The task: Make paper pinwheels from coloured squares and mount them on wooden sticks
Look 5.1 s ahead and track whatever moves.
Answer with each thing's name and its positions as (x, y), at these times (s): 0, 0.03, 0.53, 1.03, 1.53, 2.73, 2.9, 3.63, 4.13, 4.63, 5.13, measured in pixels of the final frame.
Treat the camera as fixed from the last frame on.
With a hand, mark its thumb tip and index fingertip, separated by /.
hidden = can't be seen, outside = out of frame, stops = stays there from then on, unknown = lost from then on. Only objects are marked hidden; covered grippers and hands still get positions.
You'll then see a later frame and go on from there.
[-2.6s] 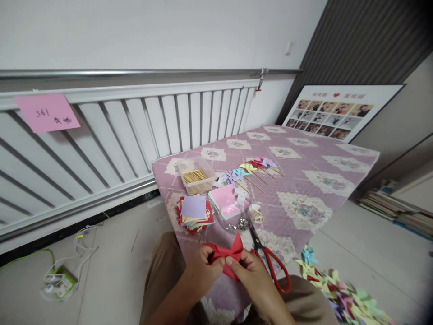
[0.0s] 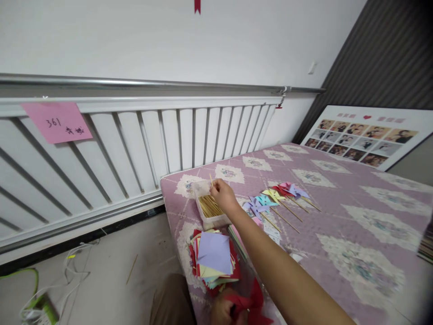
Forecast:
red paper pinwheel: (248, 305) (248, 304) (246, 305) (243, 313) outside outside outside outside outside outside outside
wooden stick: (212, 182) (214, 183) (272, 301) outside outside outside outside outside outside outside hidden
right hand: (212, 188)/(210, 188) (214, 189)/(211, 189) (279, 307)/outside outside outside outside outside outside outside outside outside

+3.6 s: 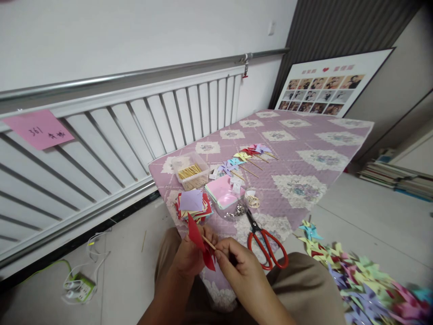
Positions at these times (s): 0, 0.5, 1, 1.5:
red paper pinwheel: (201, 243) (200, 243) (199, 243) (213, 236)
left hand: (201, 237)/(200, 244) (200, 239)/(201, 243) (197, 240)/(199, 243) (209, 229)/(206, 226)

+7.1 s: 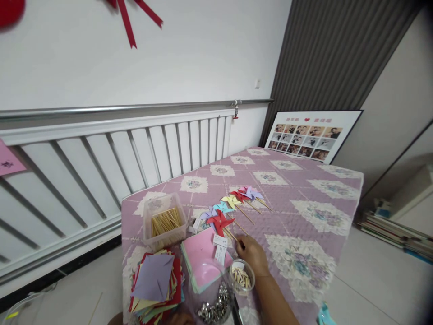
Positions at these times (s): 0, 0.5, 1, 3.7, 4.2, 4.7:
red paper pinwheel: (221, 222) (219, 221) (219, 221) (220, 223) (227, 217) (231, 213)
wooden stick: (233, 237) (231, 236) (231, 236) (232, 237) (239, 232) (241, 229)
right hand: (239, 242)/(236, 244) (248, 236)/(246, 238) unknown

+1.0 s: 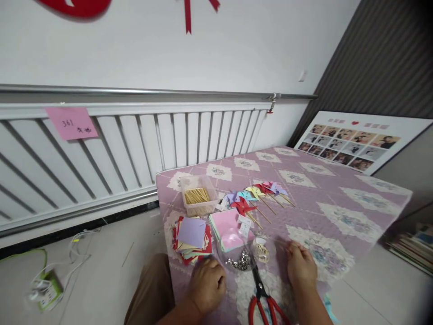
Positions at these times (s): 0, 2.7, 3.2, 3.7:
red paper pinwheel: (243, 207) (244, 208) (252, 205) (256, 202)
wooden stick: (254, 219) (256, 222) (263, 219) (266, 216)
left hand: (219, 278)/(224, 281) (241, 200)/(242, 199) unknown

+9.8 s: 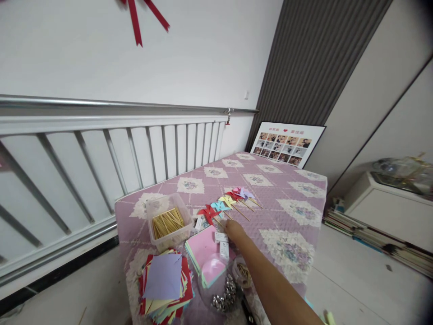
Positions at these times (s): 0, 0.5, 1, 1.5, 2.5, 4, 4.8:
right hand: (222, 227)/(223, 224) (225, 221)/(227, 220) (238, 307)/(236, 306) outside outside outside outside

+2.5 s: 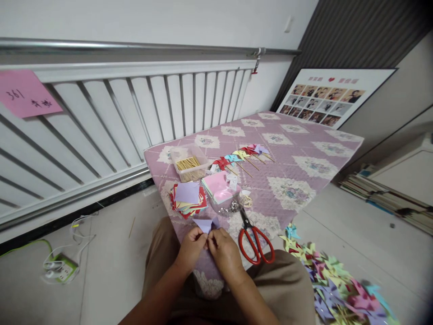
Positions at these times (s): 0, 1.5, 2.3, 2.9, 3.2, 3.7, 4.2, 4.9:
purple paper pinwheel: (206, 227) (204, 227) (220, 224) (213, 222) (210, 223) stops
right hand: (212, 237)/(209, 242) (219, 236)/(209, 227) (228, 230)/(225, 224) (217, 234)/(216, 228) (217, 235)/(217, 227) (214, 236)/(213, 239) (214, 230)/(214, 238) (229, 230)/(228, 225)

